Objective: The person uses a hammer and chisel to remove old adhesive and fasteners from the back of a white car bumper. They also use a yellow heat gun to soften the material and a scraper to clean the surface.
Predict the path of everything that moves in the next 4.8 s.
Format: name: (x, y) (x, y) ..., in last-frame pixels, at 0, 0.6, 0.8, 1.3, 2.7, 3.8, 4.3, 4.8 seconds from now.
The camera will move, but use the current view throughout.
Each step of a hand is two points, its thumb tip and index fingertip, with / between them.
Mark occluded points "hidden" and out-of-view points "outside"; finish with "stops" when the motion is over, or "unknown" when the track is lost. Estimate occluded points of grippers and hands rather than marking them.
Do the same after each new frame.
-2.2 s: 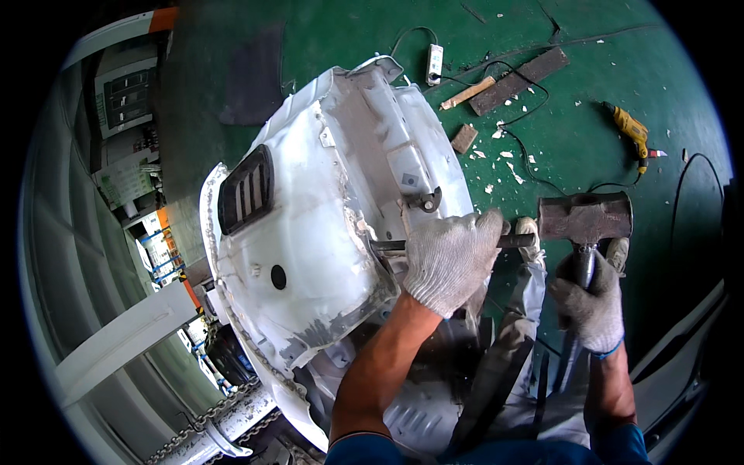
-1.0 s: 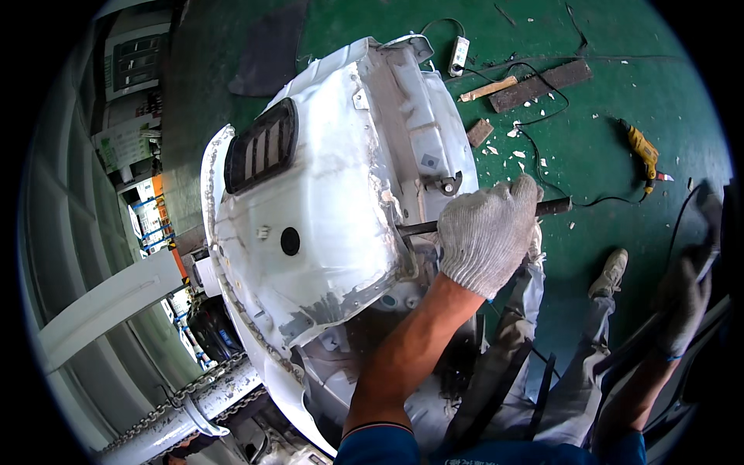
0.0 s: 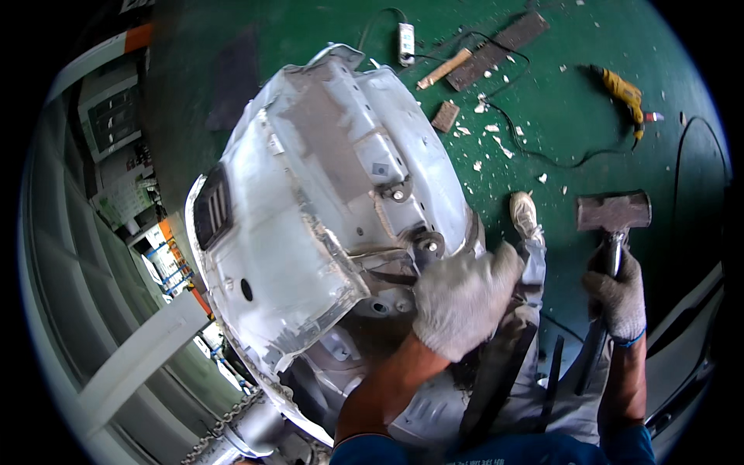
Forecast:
steel sledge hammer: (614, 232) (611, 240) (613, 241) (610, 213) (244, 32) (578, 154) (571, 101) outside
dark steel chisel: (448, 285) (487, 282) (483, 278) (410, 216) (383, 194) (413, 216) (405, 207) (406, 210)
left hand: (500, 278)/(500, 252) (506, 278)/(505, 251) (493, 272)/(501, 238) (436, 182)/(424, 168) (415, 153)/(400, 157) (459, 178)/(445, 171) (433, 158)/(416, 158) (438, 163)/(421, 165)
right hand: (588, 280)/(594, 270) (593, 282)/(593, 285) (594, 284)/(595, 285) (602, 264)/(602, 264) (551, 169)/(548, 136) (635, 232)/(638, 230) unknown

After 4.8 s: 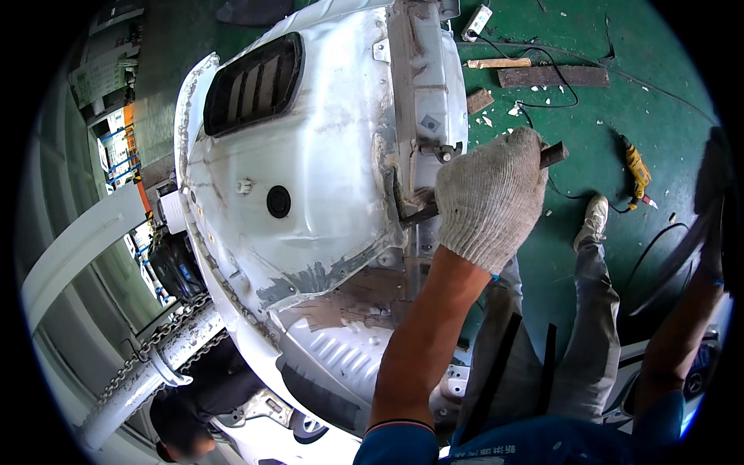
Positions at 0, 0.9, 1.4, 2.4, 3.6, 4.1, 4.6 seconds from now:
steel sledge hammer: (714, 209) (581, 195) (578, 162) (579, 138) hidden hidden hidden
dark steel chisel: (486, 186) (540, 267) (503, 188) (517, 194) stops
yellow corded drill: (636, 166) (636, 166) (636, 166) (645, 163) (384, 361) (342, 350) (351, 325)
left hand: (537, 165)/(521, 157) (549, 263)/(546, 260) (519, 209)/(516, 211) (532, 257)/(529, 248) (337, 304)/(318, 278) (316, 275)/(320, 255) (326, 267)/(324, 252)
right hand: (713, 163)/(707, 166) (565, 235)/(570, 241) (562, 202)/(564, 202) (650, 191)/(647, 195) (534, 435)/(542, 347) (476, 451)/(436, 341) (490, 443)/(464, 309)

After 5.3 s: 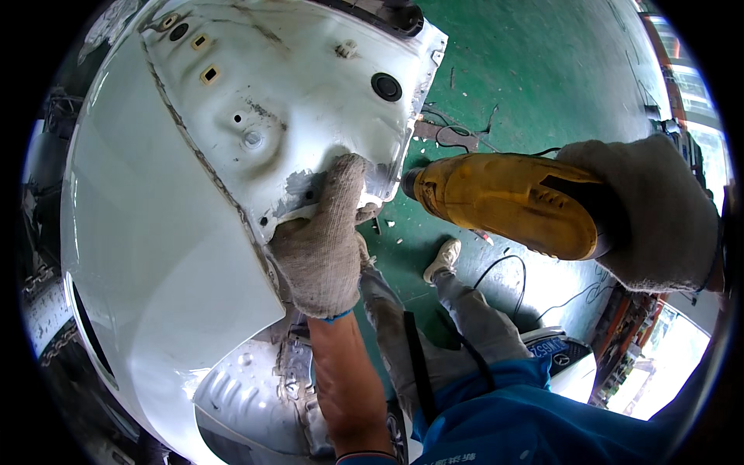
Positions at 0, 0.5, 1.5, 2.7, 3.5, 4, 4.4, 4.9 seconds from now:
dark steel chisel: (377, 227) (377, 227) (377, 227) (377, 227) (377, 227) (377, 227) (377, 227) (360, 211)
yellow corded drill: (511, 202) (506, 209) (496, 191) (521, 222) (530, 217) (507, 206) (498, 204) (489, 209)
left hand: (349, 170)/(339, 157) (359, 170)/(348, 160) (361, 172)/(342, 138) (340, 169)/(336, 165) (281, 210)/(248, 187) (241, 219)/(217, 195) (334, 285)/(314, 274) (367, 225)/(365, 223)
right hand: (573, 234)/(566, 178) (564, 245)/(572, 196) (548, 234)/(547, 176) (583, 235)/(581, 198) (546, 257)/(543, 247) (511, 227)/(504, 224) (496, 219)/(490, 216) (454, 204)/(458, 193)

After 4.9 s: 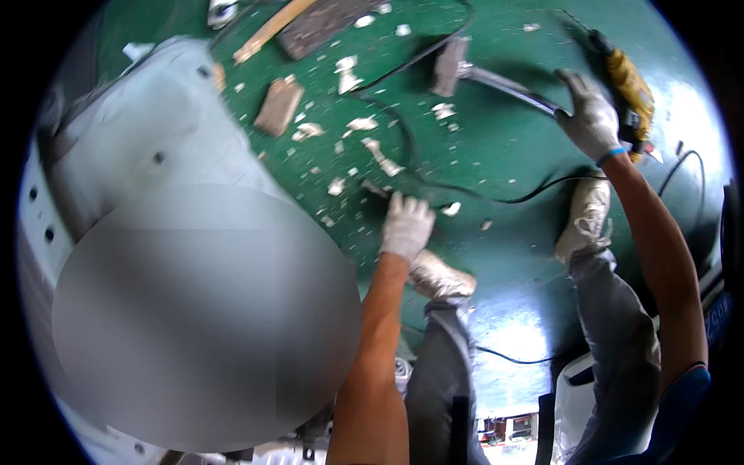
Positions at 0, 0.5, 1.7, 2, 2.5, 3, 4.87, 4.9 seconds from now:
steel sledge hammer: (482, 77) (589, 163) outside hidden hidden hidden hidden hidden
dark steel chisel: (401, 200) (495, 436) outside hidden hidden outside outside outside
left hand: (422, 218)/(420, 212) (530, 439)/(535, 401) unknown
right hand: (571, 105)/(566, 74) (596, 257)/(593, 253) outside/(529, 459) unknown

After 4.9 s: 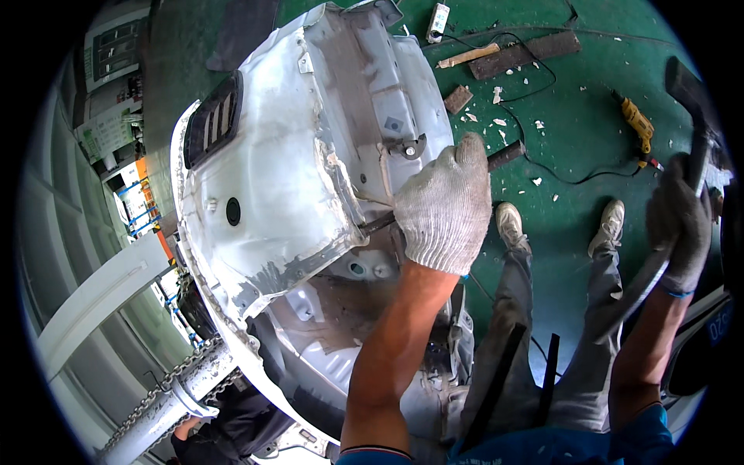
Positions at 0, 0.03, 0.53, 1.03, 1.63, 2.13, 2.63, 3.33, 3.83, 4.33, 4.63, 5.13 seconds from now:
steel sledge hammer: (702, 134) (696, 135) (600, 171) (700, 163) (643, 184) (589, 179) (662, 182) (588, 209) (652, 186) (627, 161) (592, 182) (608, 205)
dark steel chisel: (443, 189) (447, 188) (446, 191) (444, 196) (447, 196) (435, 198) (444, 219) (449, 229) (437, 185) (437, 186) (431, 194) (449, 218)
left hand: (468, 164)/(465, 158) (469, 165)/(466, 158) (469, 168)/(465, 162) (469, 176)/(469, 168) (469, 181)/(466, 157) (464, 186)/(456, 149) (468, 205)/(475, 180) (473, 222)/(485, 189) (449, 170)/(457, 144) (463, 171)/(465, 138) (463, 185)/(465, 164) (470, 208)/(494, 176)
right hand: (658, 195)/(653, 179) (653, 193)/(647, 176) (588, 223)/(589, 214) (676, 179)/(668, 171) (618, 228)/(619, 217) (573, 244)/(578, 233) (631, 215)/(627, 212) (569, 259)/(574, 253) (622, 225)/(622, 222) (586, 217)/(590, 212) (570, 241)/(578, 232) (587, 244)/(589, 239)

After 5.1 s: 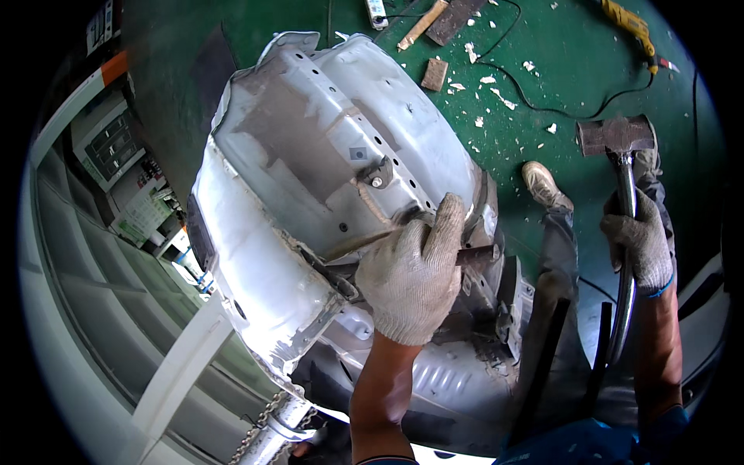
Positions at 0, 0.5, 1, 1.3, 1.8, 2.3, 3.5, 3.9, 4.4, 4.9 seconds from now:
steel sledge hammer: (623, 160) (635, 171) (646, 157) (609, 171) (638, 134) (565, 97) (688, 127) (611, 145) (640, 143) hidden
dark steel chisel: (413, 263) (392, 244) (395, 253) (396, 254) (346, 214) (370, 225) (355, 214) (372, 233) (351, 227) (318, 231)
left hand: (440, 238)/(451, 197) (426, 216)/(433, 185) (425, 223)/(431, 190) (419, 222)/(418, 185) (368, 175)/(360, 150) (402, 205)/(392, 160) (393, 186)/(379, 146) (413, 207)/(407, 164) (398, 194)/(374, 142) (350, 187)/(327, 160)
right hand: (606, 222)/(610, 211) (625, 216)/(627, 215) (631, 206)/(633, 204) (601, 221)/(604, 218) (627, 191)/(626, 180) (561, 224)/(576, 191) (629, 235)/(644, 185) (567, 259)/(582, 225) (595, 251)/(610, 218) unknown

